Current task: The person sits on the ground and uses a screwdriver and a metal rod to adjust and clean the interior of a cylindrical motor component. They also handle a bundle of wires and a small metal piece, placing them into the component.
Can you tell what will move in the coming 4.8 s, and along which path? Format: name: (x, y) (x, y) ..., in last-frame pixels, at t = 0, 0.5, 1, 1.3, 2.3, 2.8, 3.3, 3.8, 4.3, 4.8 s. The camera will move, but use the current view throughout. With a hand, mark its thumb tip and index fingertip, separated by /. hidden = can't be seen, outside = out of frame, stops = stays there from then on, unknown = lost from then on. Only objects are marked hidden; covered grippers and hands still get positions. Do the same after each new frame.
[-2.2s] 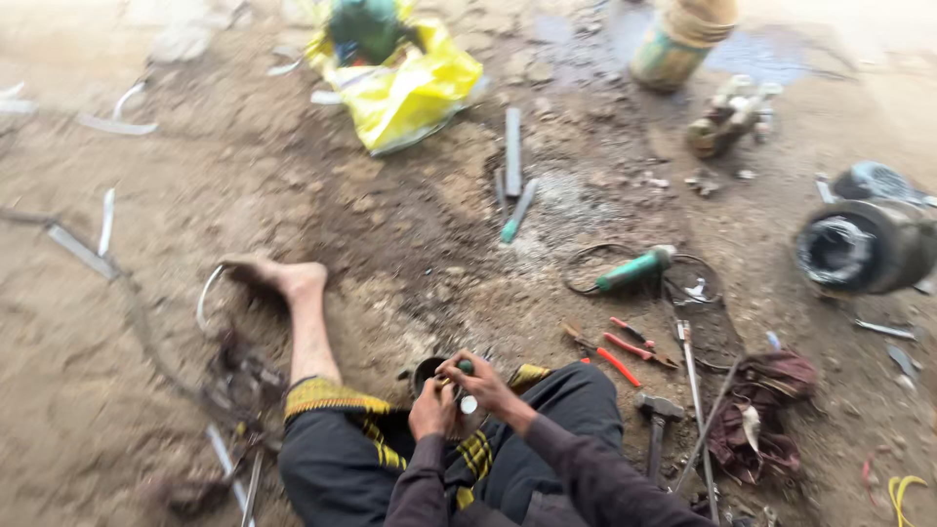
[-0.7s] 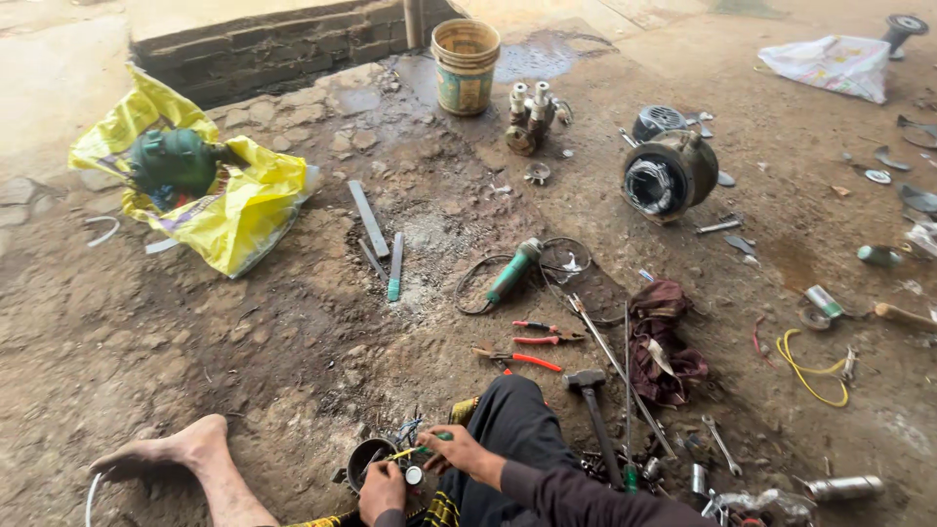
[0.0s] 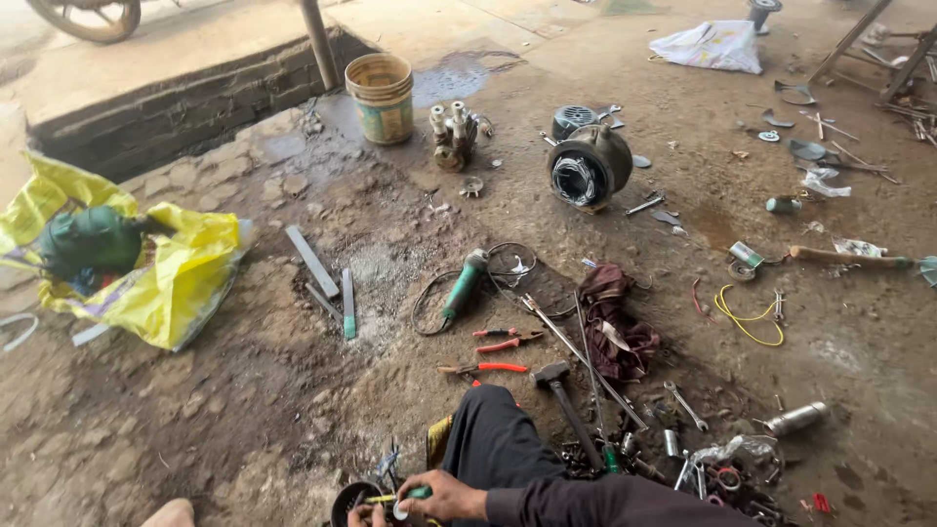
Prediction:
green-handled screwdriver with yellow shaft: (401, 495) (396, 505) (406, 515) (400, 521) (399, 519) (540, 387) (611, 453) hidden hidden hidden
long metal rod with forked tip: (586, 362) (586, 362) (586, 362) (586, 362) (586, 362) (586, 362) (586, 362) (571, 351) (563, 342) (628, 348)
left hand: (370, 470)/(345, 470) outside/(376, 521) (377, 525)/(318, 513) outside/(317, 511) (379, 526)/(313, 515) (367, 504)/(339, 500) outside/(342, 512) outside outside outside
right hand: (392, 506)/(391, 502) (426, 503)/(419, 502) (418, 518)/(435, 512) outside outside/(422, 525) (540, 408)/(554, 407) (590, 447)/(601, 431) (603, 403)/(612, 382) (583, 409)/(602, 400) (670, 383)/(680, 389)

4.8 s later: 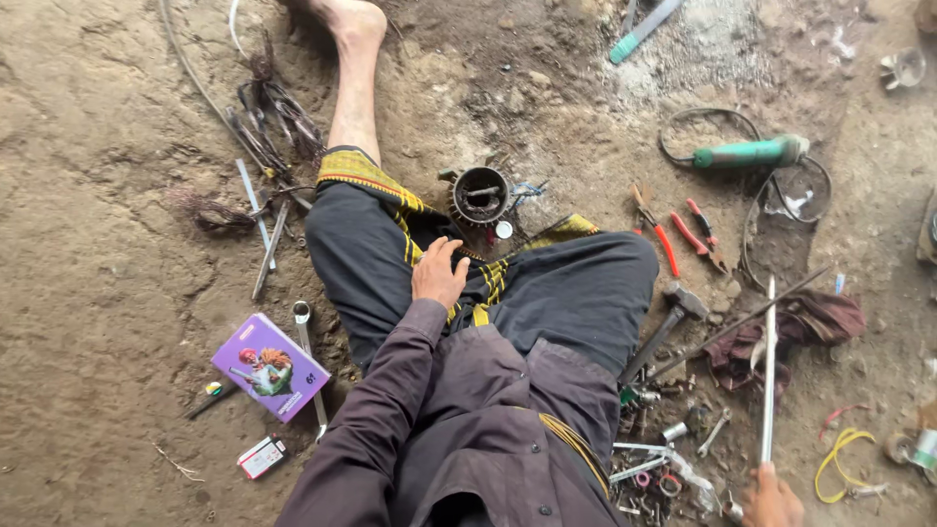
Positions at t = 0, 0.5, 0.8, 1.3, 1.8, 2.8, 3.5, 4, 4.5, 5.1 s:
cylindrical finned motor housing: (480, 198) (480, 198) (480, 198) (480, 198) (480, 198) (480, 198) (480, 195) (470, 178) (440, 68) (464, 84)
long metal rod with forked tip: (769, 384) (801, 408) (736, 378) (737, 378) (741, 340) (569, 291) (606, 304) (624, 317) (612, 308) (610, 299)
left hand: (466, 260)/(459, 241) (450, 265)/(445, 248) (446, 258)/(442, 242) (448, 259)/(446, 242) (466, 220)/(457, 195) unknown
right hand: (766, 449)/(762, 458) (744, 432)/(739, 439) (695, 435)/(667, 435) (730, 353)/(709, 359) (701, 291)/(680, 304) (544, 273)/(548, 284) (598, 290)/(591, 300) (629, 329)/(612, 340) (616, 323)/(604, 333) (615, 313)/(603, 326)

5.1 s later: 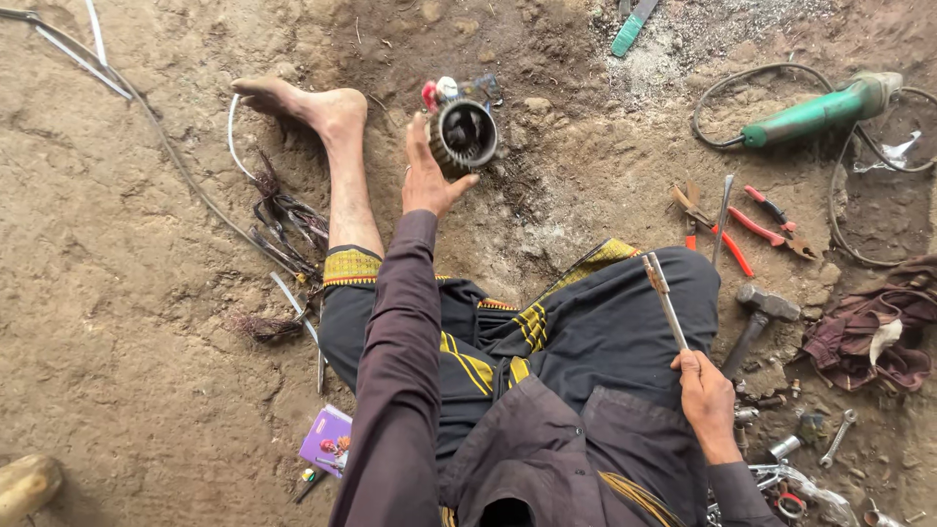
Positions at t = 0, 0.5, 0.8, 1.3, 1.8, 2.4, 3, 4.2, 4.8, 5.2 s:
cylindrical finned motor housing: (463, 135) (455, 152) (445, 161) (456, 166) (460, 156) (463, 152) (468, 166) (480, 186) (531, 134) (567, 222)
long metal rod with forked tip: (678, 334) (654, 326) (598, 319) (530, 257) (523, 239) (522, 218) (502, 248) (504, 261) (529, 212) (580, 243)
left hand: (473, 172)/(417, 117) (448, 170)/(420, 124) (437, 180)/(408, 132) (441, 188)/(417, 136) (440, 178)/(418, 125) (437, 179)/(422, 121) (442, 196)/(431, 155) (449, 127)/(448, 131) (524, 196)/(523, 183) (570, 234)/(565, 230)
right hand: (687, 352)/(677, 364) (659, 359)/(652, 349) (624, 381)/(615, 371) (581, 330)/(575, 304) (557, 285)/(539, 256) (553, 233)/(530, 218) (526, 295)/(519, 308) (520, 306)/(525, 331) (504, 233)/(504, 212) (637, 270)/(649, 244)

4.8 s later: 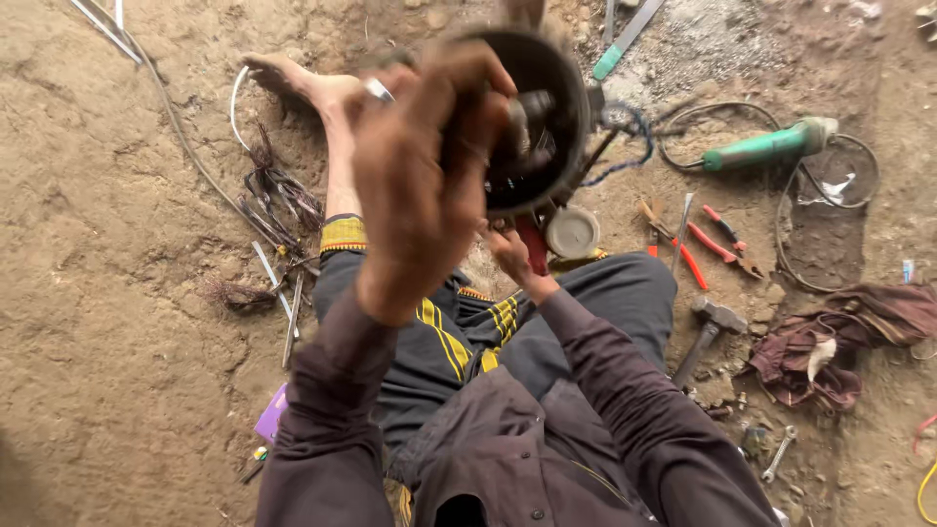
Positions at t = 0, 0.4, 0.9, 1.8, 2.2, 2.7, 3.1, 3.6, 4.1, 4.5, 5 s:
cylindrical finned motor housing: (512, 124) (540, 203) (522, 205) (504, 232) (603, 213) (603, 214) (633, 270) (627, 232) (608, 268) (691, 300) (569, 250)
long metal rod with forked tip: (507, 205) (544, 205) (526, 205) (514, 227) (617, 204) (609, 209) (620, 214) (633, 221) (612, 259) (694, 319) (571, 247)
left hand: (491, 108)/(492, 99) (536, 196)/(532, 190) (477, 200)/(448, 145) (537, 247)/(510, 219) (626, 214)/(606, 189) (632, 226)/(604, 207) (678, 310)/(649, 263) (662, 245)/(638, 211) (643, 283)/(616, 257) (727, 364)/(677, 319) (598, 267)/(579, 238)
right hand: (482, 222)/(484, 204) (598, 258)/(610, 237) (565, 197)/(569, 156) (549, 210)/(543, 170) (653, 194)/(645, 155) (643, 214)/(644, 173) (679, 257)/(682, 208) (669, 225)/(666, 188) (643, 260)/(641, 219) (750, 337)/(753, 249) (608, 247)/(612, 209)

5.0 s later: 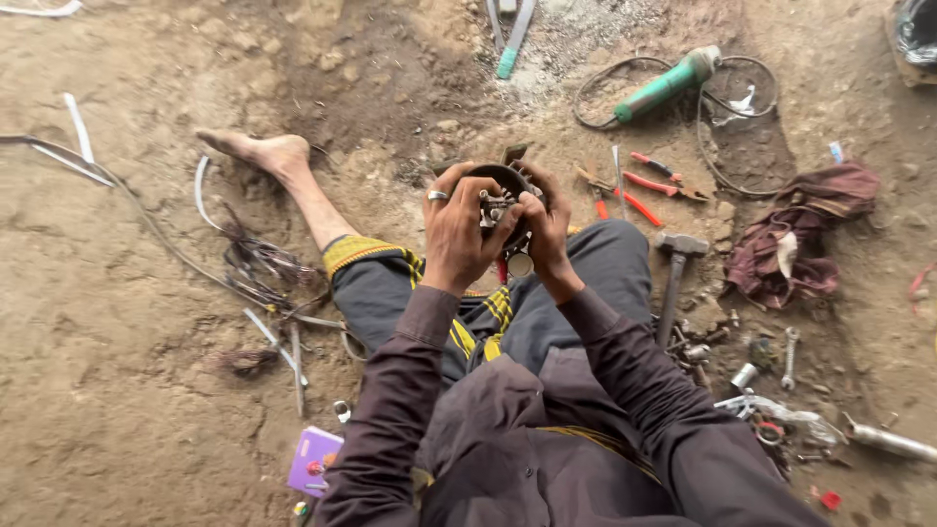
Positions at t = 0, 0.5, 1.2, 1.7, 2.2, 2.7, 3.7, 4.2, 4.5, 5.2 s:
cylindrical finned motor housing: (495, 208) (504, 196) (526, 179) (550, 198) (536, 212) (554, 194) (526, 201) (523, 194) (523, 202) (508, 215)
long metal rod with forked tip: (495, 205) (503, 188) hidden hidden hidden (551, 192) (526, 198) (523, 186) (524, 202) (509, 211)
left hand: (516, 210)/(493, 192) (526, 202)/(494, 182) (529, 189)/(505, 163) (562, 208)/(537, 176) (565, 217)/(541, 188) (581, 200)/(548, 163) (552, 203)/(524, 173) (545, 187)/(522, 156) (435, 203)/(435, 183) (532, 239)/(509, 214)
right hand: (530, 197)/(524, 166) (541, 182)/(536, 145) (558, 173)/(553, 147) (574, 190)/(560, 165) (568, 193)/(564, 174) (591, 182)/(590, 135) (560, 184)/(555, 147) (556, 174)/(548, 148) (563, 191)/(553, 162) (545, 196)/(534, 166)

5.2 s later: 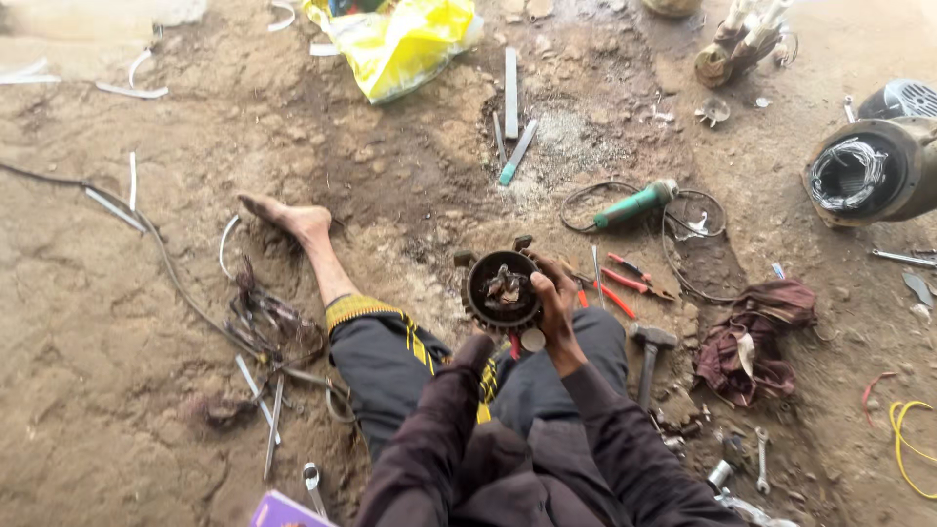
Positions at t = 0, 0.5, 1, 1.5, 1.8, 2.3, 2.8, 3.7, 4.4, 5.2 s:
cylindrical finned motor housing: (502, 290) (499, 279) (514, 319) (525, 314) (511, 281) (503, 349) (520, 345) (512, 343) (503, 260) (505, 283)
long metal rod with forked tip: (504, 287) (501, 277) (514, 321) (530, 318) (515, 279) (510, 356) (523, 356) (519, 348) (511, 255) (509, 286)
left hand: (521, 316)/(502, 295) (509, 337)/(487, 299) (481, 295)/(505, 289) (524, 289)/(531, 279) (516, 298)/(507, 287) (501, 348)/(483, 319) (512, 318)/(513, 306) (520, 297)/(520, 308) (509, 290)/(510, 281) (512, 300)/(513, 294)
right hand: (536, 270)/(528, 248) (529, 258)/(518, 242) (548, 311)/(538, 285) (570, 303)/(557, 265) (541, 254)/(529, 243) (533, 332)/(521, 303) (553, 328)/(540, 293) (543, 326)/(535, 303) (538, 244)/(534, 228) (537, 263)/(531, 244)

